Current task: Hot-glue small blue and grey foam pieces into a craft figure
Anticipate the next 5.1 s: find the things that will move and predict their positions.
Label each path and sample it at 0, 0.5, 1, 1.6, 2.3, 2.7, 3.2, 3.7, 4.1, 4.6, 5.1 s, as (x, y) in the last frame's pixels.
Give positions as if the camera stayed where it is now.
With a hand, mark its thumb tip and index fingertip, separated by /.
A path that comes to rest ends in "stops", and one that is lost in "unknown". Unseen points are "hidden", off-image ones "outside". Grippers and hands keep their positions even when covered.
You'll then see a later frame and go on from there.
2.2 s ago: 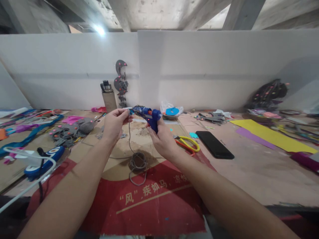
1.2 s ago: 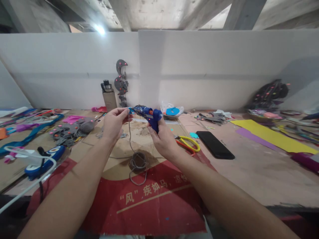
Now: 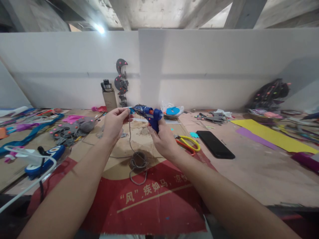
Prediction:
blue hot glue gun: (151, 114) (152, 114) (153, 121) (151, 132) stops
small blue foam piece: (132, 111) (131, 110) (132, 110) (145, 119) (148, 121) (148, 121) (149, 121) (149, 122) (149, 122) (149, 124) (148, 125)
left hand: (132, 109)/(130, 111) (130, 108)/(128, 110) (130, 110)/(130, 110) (143, 121)/(145, 121) (147, 119)/(146, 119) (148, 119)/(146, 120) (148, 120)/(146, 121) (149, 121)/(146, 121) (149, 123)/(150, 120) (150, 123)/(149, 122) (148, 124)/(147, 124)
right hand: (149, 126)/(148, 115) (151, 126)/(149, 117) (151, 129)/(152, 126) (147, 120)/(151, 119) (150, 121)/(151, 122) (151, 121)/(153, 123) (152, 120)/(153, 121) (152, 120)/(151, 122) (153, 120)/(152, 123) (152, 122)/(151, 125) (151, 123)/(150, 126)

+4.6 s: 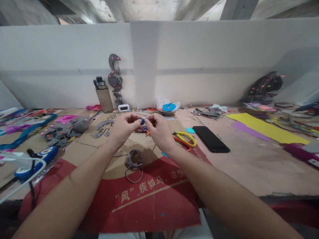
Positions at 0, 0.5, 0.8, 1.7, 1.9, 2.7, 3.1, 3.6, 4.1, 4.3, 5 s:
left hand: (144, 121)/(143, 120) (142, 122)/(141, 121) (141, 119)/(142, 120) (137, 119)/(137, 120) (137, 117)/(138, 121) (140, 125)/(142, 126) (138, 124)/(140, 124) (142, 124)/(141, 126) (144, 124)/(145, 124) (143, 125)/(143, 126) (141, 125)/(142, 127)

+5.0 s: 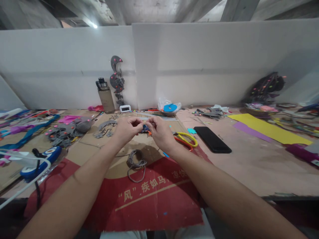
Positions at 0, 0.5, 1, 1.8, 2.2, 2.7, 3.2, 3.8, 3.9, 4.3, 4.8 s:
blue hot glue gun: (145, 131) (145, 131) (145, 131) (145, 131) (149, 130) (152, 110) (147, 116) stops
small blue foam piece: (145, 127) (145, 126) (143, 126) (113, 104) (123, 109) (128, 113) stops
left hand: (143, 125)/(144, 127) (145, 122)/(146, 125) (142, 125)/(143, 126) (111, 103)/(109, 104) (121, 107)/(120, 109) (126, 111)/(125, 114) stops
right hand: (147, 122)/(147, 125) (148, 123)/(148, 125) (146, 125)/(145, 123) (149, 123)/(148, 125) (154, 134)/(154, 132) (150, 121)/(149, 117) (146, 125)/(145, 120) (145, 125)/(144, 118) stops

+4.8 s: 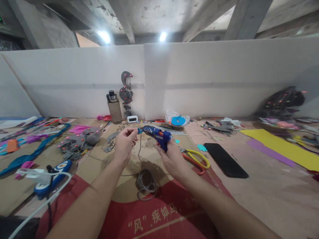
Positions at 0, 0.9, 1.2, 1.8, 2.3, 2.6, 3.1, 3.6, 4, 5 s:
blue hot glue gun: (159, 134) (158, 134) (159, 135) (160, 134) (159, 134) (159, 134) (158, 144) (156, 146) stops
small blue foam piece: (140, 131) (140, 131) (139, 130) (140, 130) (139, 130) (138, 129) (147, 135) (153, 138) stops
left hand: (139, 130)/(137, 131) (139, 130)/(137, 131) (138, 129)/(136, 130) (139, 129)/(136, 130) (139, 129)/(136, 131) (138, 128)/(135, 130) (145, 135)/(146, 135) (149, 138)/(150, 138) (152, 138)/(153, 136) (151, 138)/(150, 138)
right hand: (157, 144)/(156, 135) (157, 144)/(156, 136) (157, 144)/(157, 135) (158, 144)/(157, 135) (157, 144)/(156, 135) (158, 144)/(157, 137) (163, 143)/(164, 144) (155, 137)/(156, 139) (158, 137)/(158, 140) (156, 139)/(155, 142)

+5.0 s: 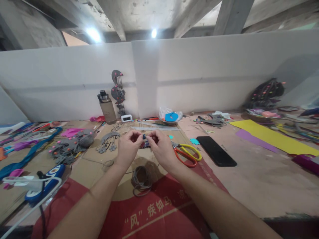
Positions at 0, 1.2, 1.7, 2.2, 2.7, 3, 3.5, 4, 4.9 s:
blue hot glue gun: (147, 144) (147, 144) (147, 144) (147, 144) (147, 144) (151, 142) (159, 124) (151, 130) (149, 132)
small blue foam piece: (145, 137) (148, 138) (148, 141) (145, 139) (115, 123) (119, 124) (132, 128) stops
left hand: (143, 136)/(143, 137) (146, 135)/(147, 135) (147, 141)/(149, 142) (144, 137)/(144, 139) (113, 122)/(112, 124) (116, 124)/(115, 124) (129, 127)/(128, 129) stops
right hand: (148, 137)/(148, 139) (152, 136)/(151, 138) (150, 140)/(149, 140) (149, 139)/(148, 140) (134, 171)/(133, 169) (155, 143)/(157, 141) (158, 137)/(158, 128) (151, 141)/(149, 134) (150, 142)/(148, 136)

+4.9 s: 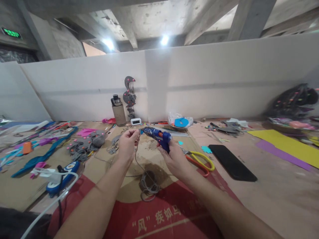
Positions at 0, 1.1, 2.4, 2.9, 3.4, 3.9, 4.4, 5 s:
blue hot glue gun: (159, 135) (159, 136) (162, 140) (154, 149) stops
small blue foam piece: (141, 131) (141, 132) (139, 129) (151, 137) (154, 136) (154, 137) (155, 138) (157, 140)
left hand: (140, 130)/(139, 132) (140, 130)/(139, 133) (136, 129)/(136, 130) (149, 138)/(150, 138) (153, 138)/(153, 135) (153, 137)/(152, 137) (153, 137)/(152, 138) (156, 138)/(155, 139)
right hand: (160, 146)/(158, 139) (159, 146)/(157, 139) (162, 149)/(163, 148) (156, 140)/(159, 137) (156, 138)/(156, 140) (155, 139)/(154, 142) (155, 139)/(157, 143) (157, 138)/(158, 140)

